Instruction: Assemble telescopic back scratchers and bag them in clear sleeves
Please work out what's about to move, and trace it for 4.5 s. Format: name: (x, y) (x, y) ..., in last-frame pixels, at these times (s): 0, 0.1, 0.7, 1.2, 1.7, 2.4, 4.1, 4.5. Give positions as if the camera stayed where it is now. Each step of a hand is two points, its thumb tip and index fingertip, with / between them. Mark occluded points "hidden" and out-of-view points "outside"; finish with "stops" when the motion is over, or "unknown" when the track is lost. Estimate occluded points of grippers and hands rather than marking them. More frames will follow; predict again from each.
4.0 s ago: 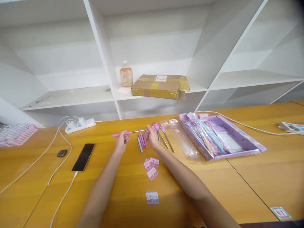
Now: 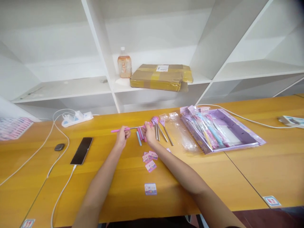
pink telescopic back scratcher: (133, 128) (134, 124) (135, 118) (140, 118) (141, 119) (140, 120) (138, 139) (139, 141)
left hand: (127, 125)/(120, 132) (116, 121)/(111, 129) (87, 119)/(83, 128) (94, 120)/(88, 128) (97, 122)/(90, 129) (105, 118)/(101, 127) (140, 142)/(140, 145) (143, 153)/(144, 147)
right hand: (145, 118)/(149, 128) (154, 113)/(158, 123) (185, 103)/(190, 113) (191, 104)/(194, 113) unknown

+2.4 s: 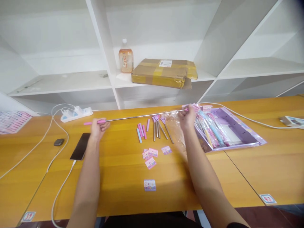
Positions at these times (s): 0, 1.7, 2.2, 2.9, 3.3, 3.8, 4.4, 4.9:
pink telescopic back scratcher: (141, 117) (139, 136) (140, 138) (138, 133) (147, 126) (138, 140) (144, 140) (146, 140)
clear plastic sleeve: hidden hidden (146, 141) (143, 138) (140, 126) (102, 115) (109, 117) (113, 117)
left hand: (105, 114)/(100, 124) (140, 140)/(140, 142) (143, 151)/(144, 145) (144, 147)/(143, 148) (140, 143)/(137, 143) (117, 115)/(115, 121) (125, 118)/(124, 125) (128, 119)/(126, 124)

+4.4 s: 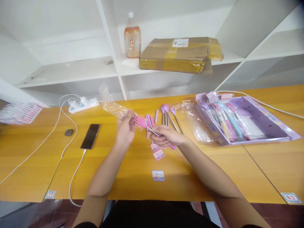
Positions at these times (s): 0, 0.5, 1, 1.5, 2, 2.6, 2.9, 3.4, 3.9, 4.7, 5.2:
pink telescopic back scratcher: (154, 132) (156, 132) (160, 129) (163, 130) (152, 123) (141, 116) (135, 116) (136, 113) (140, 111) (141, 168) (138, 168)
clear plastic sleeve: (115, 108) (120, 107) (128, 107) (129, 107) (127, 106) (126, 107) (116, 107) (134, 110) (138, 108) (141, 165) (139, 169)
left hand: (133, 108)/(132, 117) (136, 110)/(134, 115) (140, 113)/(138, 112) (140, 114)/(137, 113) (139, 112)/(136, 112) (137, 111)/(135, 114) (143, 115)/(143, 117) (150, 118)/(148, 119) (157, 124)/(156, 123) (135, 138)/(136, 138) (136, 136)/(136, 139)
right hand: (151, 129)/(148, 139) (153, 129)/(148, 138) (158, 127)/(152, 133) (161, 127)/(156, 136) (160, 128)/(152, 123) (162, 137)/(153, 124) (158, 130)/(158, 117) (157, 141)/(155, 120) (156, 128)/(158, 128) (141, 193)/(147, 188) (162, 178)/(161, 171)

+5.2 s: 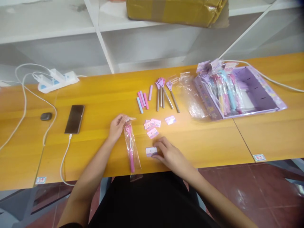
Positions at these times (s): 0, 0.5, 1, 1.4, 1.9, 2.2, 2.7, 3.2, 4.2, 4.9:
pink telescopic back scratcher: (130, 148) (133, 154) (134, 152) (136, 149) (135, 151) (135, 150) (135, 151) (135, 152) stops
purple and white label card: (152, 151) (151, 132) (139, 120) (143, 117) (144, 118) (144, 119) (143, 121) (145, 121) (142, 122) (140, 123)
left hand: (126, 116)/(127, 120) (138, 123)/(135, 118) (133, 116)/(133, 115) (141, 124)/(139, 118) (142, 124)/(141, 119) (141, 123)/(141, 119) (144, 127)/(144, 120) (142, 125)/(143, 119) (140, 127)/(142, 116) (136, 118)/(138, 117)
right hand: (154, 155)/(154, 149) (149, 133)/(147, 134) (143, 122)/(141, 119) (146, 118)/(147, 114) (149, 120)/(149, 112) (149, 122)/(147, 113) (147, 124)/(148, 107) (147, 125)/(149, 107) (146, 128)/(139, 118) (145, 131)/(137, 121)

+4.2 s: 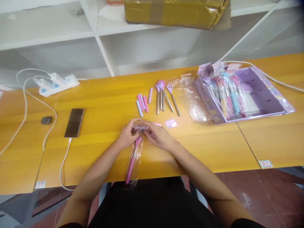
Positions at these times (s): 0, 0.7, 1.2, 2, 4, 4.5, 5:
pink telescopic back scratcher: (133, 160) (132, 160) (133, 161) (134, 159) (227, 94) (242, 94) hidden
clear plastic sleeve: (134, 158) (134, 159) (134, 159) (135, 158) (226, 91) (241, 92) hidden
light blue handle: (140, 108) (140, 108) (140, 108) (140, 108) (140, 108) (140, 108) (132, 118)
left hand: (139, 131)/(141, 120) (136, 122)/(138, 121) (136, 124)/(139, 121) (141, 129)/(142, 126) (133, 122)/(135, 122) (140, 126)/(144, 115) (130, 121)/(132, 116)
right hand: (146, 132)/(138, 123) (144, 135)/(136, 125) (145, 129)/(143, 121) (144, 132)/(141, 130) (230, 97)/(235, 94) (184, 103)/(180, 103) (175, 107)/(174, 104)

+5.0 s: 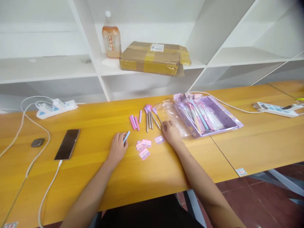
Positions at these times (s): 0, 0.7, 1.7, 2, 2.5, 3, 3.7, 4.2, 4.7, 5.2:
metal rod with purple claw: (159, 118) (161, 120) (166, 109) (165, 112) (164, 115) stops
metal rod with purple claw: (155, 120) (155, 120) (155, 120) (159, 117) (160, 118) (163, 122) stops
metal rod with pink claw: (151, 118) (151, 118) (151, 118) (151, 118) (154, 115) (158, 119) stops
right hand: (163, 126)/(162, 124) (163, 128)/(162, 124) (174, 119)/(170, 121) (158, 126)/(156, 119) (156, 130)/(151, 126) (169, 124)/(165, 124) (179, 123)/(174, 122) stops

